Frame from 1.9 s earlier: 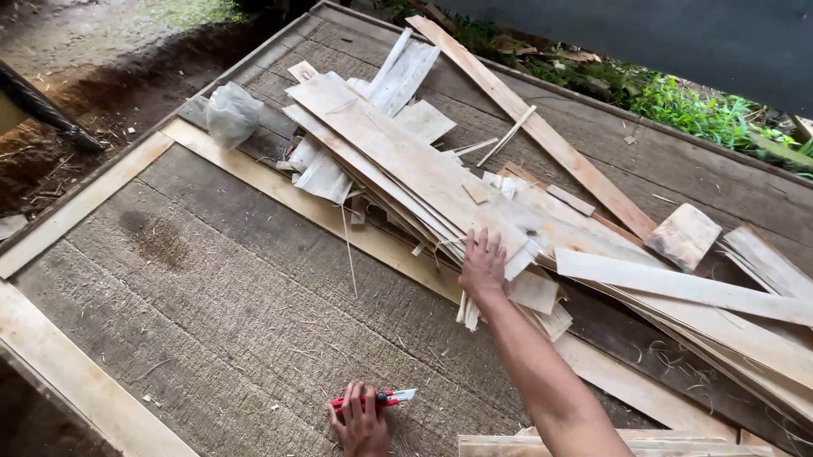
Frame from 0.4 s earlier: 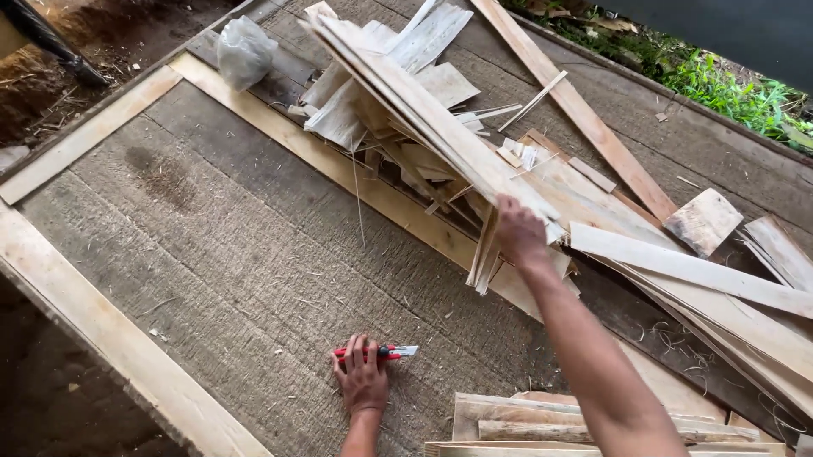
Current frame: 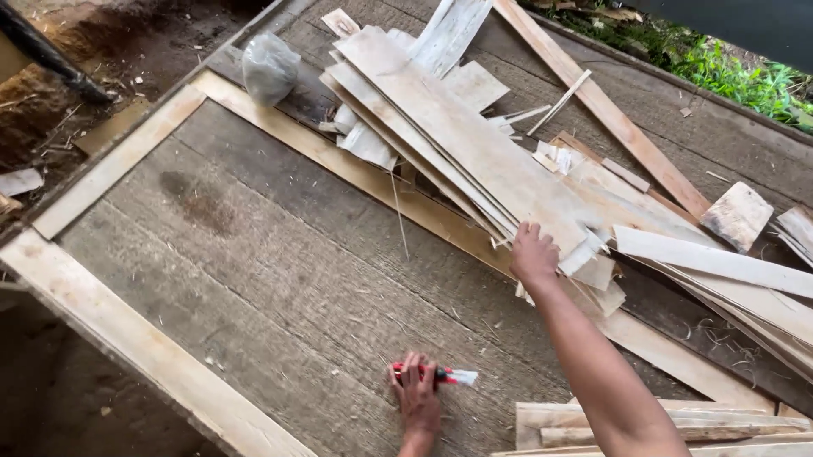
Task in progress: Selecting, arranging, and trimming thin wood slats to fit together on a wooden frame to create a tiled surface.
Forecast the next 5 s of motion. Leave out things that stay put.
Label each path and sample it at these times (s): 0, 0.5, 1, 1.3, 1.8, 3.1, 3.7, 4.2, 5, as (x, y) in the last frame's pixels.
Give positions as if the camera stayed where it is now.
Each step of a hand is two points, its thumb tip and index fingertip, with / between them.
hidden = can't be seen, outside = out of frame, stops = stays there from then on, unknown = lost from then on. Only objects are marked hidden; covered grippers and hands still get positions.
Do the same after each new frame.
red utility knife: (434, 374) (342, 289) (344, 287) (345, 289) (345, 288) (347, 289) (335, 282) (421, 379) outside
wide rectangular greenish wood slat: (473, 88) (473, 88) (473, 88) (473, 88) (464, 99) (354, 196) (471, 270) (537, 425) outside
stack of long pale wood slats: (457, 146) (457, 155) (461, 149) (464, 149) (473, 147) stops
left hand: (431, 380)/(435, 362) (342, 289)/(345, 280) (339, 292)/(347, 278) (341, 293)/(349, 280) (340, 293)/(349, 278) (344, 293)/(348, 277) (344, 294)/(346, 279) (442, 400)/(434, 397) outside
right hand: (522, 259)/(525, 229) (407, 196)/(413, 197) (422, 164)/(420, 172) (421, 163)/(417, 165) (412, 135)/(419, 133) (350, 198)/(363, 199) (437, 333)/(441, 327) outside outside

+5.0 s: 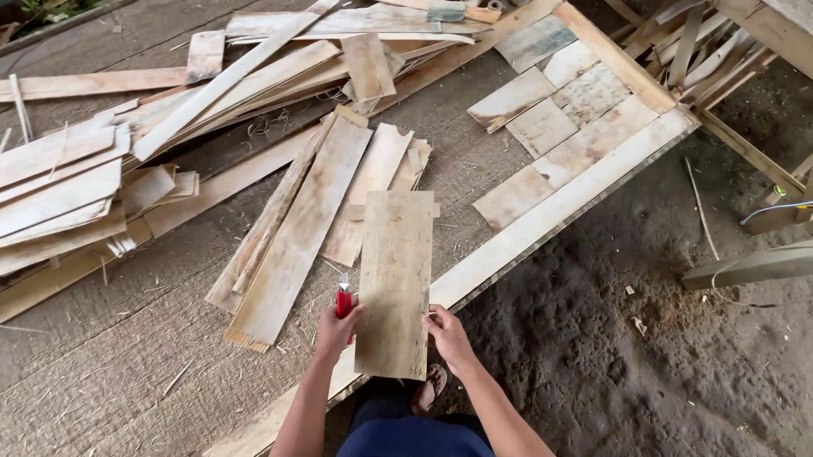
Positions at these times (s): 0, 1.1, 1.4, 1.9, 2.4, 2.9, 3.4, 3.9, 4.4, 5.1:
red utility knife: (344, 302) (281, 317) (311, 311) (329, 324) (333, 326) (336, 345) (317, 361) (295, 367) (280, 379) (266, 375)
wide rectangular greenish wood slat: (395, 284) (308, 271) (333, 263) (340, 270) (340, 270) (337, 288) (316, 303) (294, 309) (276, 320) (263, 317)
short narrow wood strip: (434, 209) (398, 198) (395, 157) (400, 149) (421, 145) (403, 158) (396, 186) (385, 178) (370, 199) (349, 207)
small bundle of brown-stained wood slats: (318, 222) (318, 222) (318, 222) (318, 222) (318, 222) (320, 218) (312, 223) (302, 220) (281, 231) (252, 242)
left hand: (364, 307)/(361, 314) (300, 306)/(298, 305) (326, 298)/(324, 299) (340, 308)/(339, 310) (342, 307)/(339, 313) (343, 326)/(344, 330) (324, 340)/(322, 346) (303, 348)/(305, 351) (287, 358)/(289, 362) (274, 355)/(277, 357)
right hand: (424, 320)/(421, 311) (417, 204)/(419, 197) (405, 164)/(416, 155) (390, 134)/(402, 144) (410, 159)/(426, 158) (384, 166)/(400, 173) (371, 190)/(374, 199) (344, 188)/(359, 198) (321, 209)/(331, 219) (327, 227)/(331, 228)

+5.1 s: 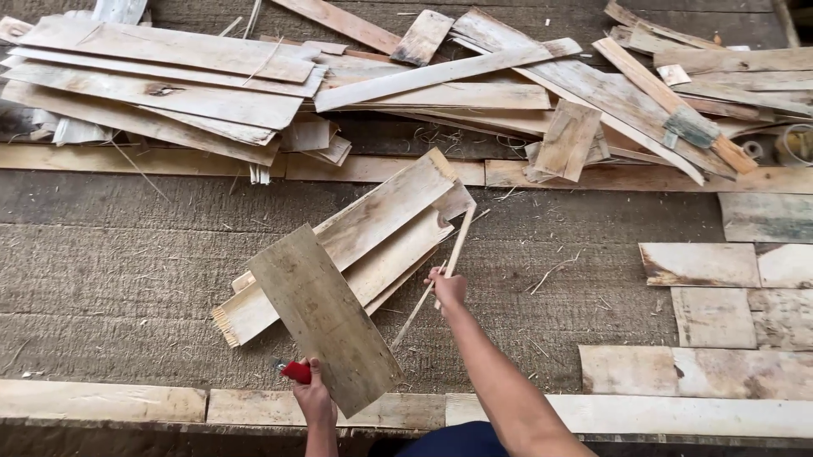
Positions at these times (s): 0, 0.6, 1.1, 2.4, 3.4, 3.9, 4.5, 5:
red utility knife: (296, 371) (307, 365) (307, 350) (369, 325) (508, 364) (499, 346) (474, 354) (469, 350)
wide rectangular greenish wood slat: (325, 320) (341, 319) (341, 307) (418, 296) (604, 309) (625, 330) (589, 340) (583, 352)
short narrow wood strip: (456, 251) (503, 200) (498, 191) (469, 292) (653, 308) (697, 319) (748, 331) (721, 354)
left hand: (313, 358)/(313, 358) (324, 354)/(322, 352) (324, 340)/(323, 340) (387, 325)/(387, 322) (516, 350)/(525, 357) (518, 348)/(504, 336) (494, 352)/(483, 341) (488, 360)/(478, 342)
right hand: (430, 275)/(432, 276) (474, 222)/(477, 227) (472, 222)/(474, 223) (448, 339)/(453, 332) (608, 328)/(607, 326) (722, 329)/(694, 324) (683, 344)/(688, 346) (676, 377)/(678, 377)

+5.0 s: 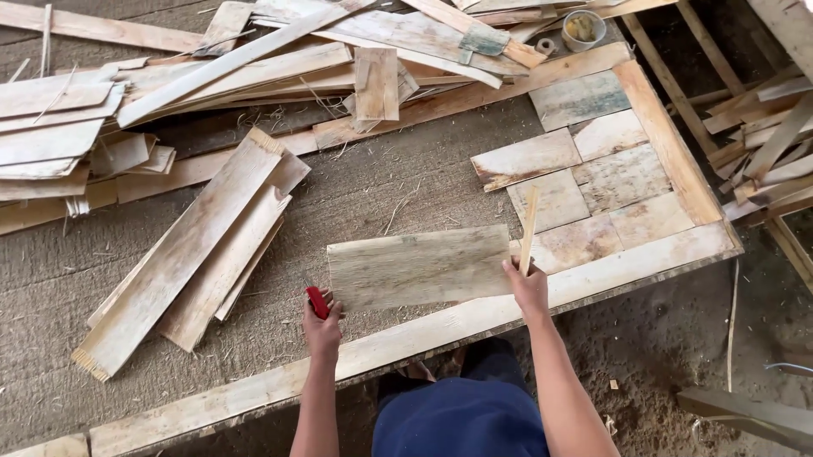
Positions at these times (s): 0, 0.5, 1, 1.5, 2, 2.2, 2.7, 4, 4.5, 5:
red utility knife: (318, 302) (337, 290) (389, 260) (414, 217) (412, 175) (415, 167) (414, 170) (412, 174) (409, 173) (379, 250)
wide rectangular greenish wood slat: (419, 268) (434, 246) (467, 218) (484, 182) (474, 141) (474, 133) (471, 137) (471, 137) (473, 135) (442, 181)
short narrow wood strip: (528, 228) (551, 208) (576, 178) (587, 138) (566, 92) (564, 86) (563, 95) (562, 96) (569, 92) (552, 122)
left hand: (339, 305)/(325, 292) (361, 288)/(346, 283) (414, 260)/(396, 252) (435, 222)/(424, 228) (432, 180)/(421, 183) (434, 173)/(423, 175) (432, 176)/(421, 177) (429, 178)/(420, 180) (432, 178)/(420, 177) (398, 237)/(390, 247)
right hand: (498, 261)/(507, 261) (524, 239)/(524, 235) (550, 211)/(554, 203) (564, 175)/(564, 170) (551, 130)/(549, 124) (551, 122)/(548, 117) (544, 124)/(543, 119) (545, 123)/(543, 119) (551, 120)/(550, 116) (527, 145)/(525, 146)

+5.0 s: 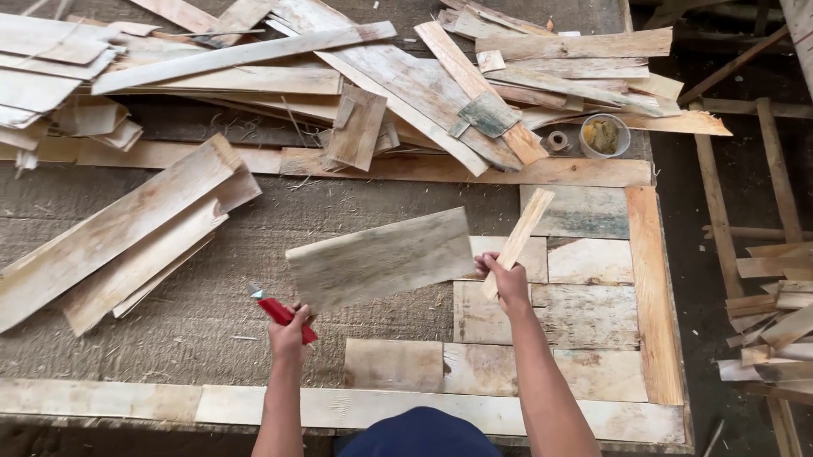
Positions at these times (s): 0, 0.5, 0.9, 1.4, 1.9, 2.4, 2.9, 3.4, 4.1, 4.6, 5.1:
red utility knife: (281, 314) (257, 354) (271, 359) (248, 325) (269, 304) (258, 303) (252, 303) (235, 313) (192, 308) (222, 302) (233, 297)
wide rectangular greenish wood slat: (381, 260) (285, 271) (297, 278) (305, 276) (305, 276) (305, 276) (305, 275) (282, 267) (254, 272) (218, 282) (194, 302)
short narrow wood strip: (520, 240) (427, 284) (394, 293) (373, 275) (366, 290) (364, 280) (366, 271) stops
left hand: (309, 305)/(295, 314) (287, 345)/(273, 351) (292, 373)/(285, 367) (267, 340)/(256, 341) (278, 329)/(267, 320) (268, 325)/(259, 323) (268, 325)/(258, 325) (254, 329)/(244, 332) (199, 299)/(197, 279) (223, 292)/(216, 283) (227, 294)/(232, 280)
right hand: (481, 257)/(482, 255) (410, 317)/(416, 320) (369, 327)/(375, 334) (351, 308)/(364, 314) (329, 315)/(358, 311) (329, 299)/(361, 293) (311, 326)/(320, 320) (293, 323)/(299, 319) (287, 311)/(291, 303) (263, 293)/(271, 297) (186, 306)/(213, 305)

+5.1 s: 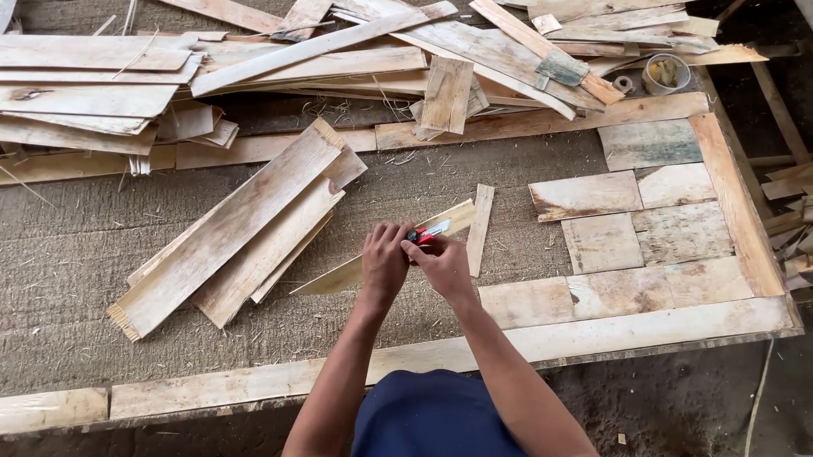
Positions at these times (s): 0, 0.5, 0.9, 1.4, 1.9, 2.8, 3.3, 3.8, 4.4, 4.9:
red utility knife: (424, 236) (492, 226) (461, 247) (446, 250) (459, 251) (453, 254) (452, 244) (414, 186) (407, 171) (419, 169)
wide rectangular greenish wood slat: (381, 251) (389, 245) (398, 245) (408, 260) (406, 248) (407, 262) stops
left hand: (406, 241)/(414, 224) (364, 223)/(362, 216) (369, 219)/(367, 213) (373, 221)/(372, 222) (392, 238)/(356, 220) (388, 257)/(367, 243) (408, 222)/(402, 196) stops
right hand: (398, 244)/(410, 245) (472, 223)/(475, 222) (432, 248)/(440, 241) (407, 261)/(427, 266) (428, 254)/(442, 250) (437, 263)/(439, 258) (435, 249)/(437, 249) (406, 195)/(416, 201) (396, 190)/(406, 185) (408, 180)/(419, 185)

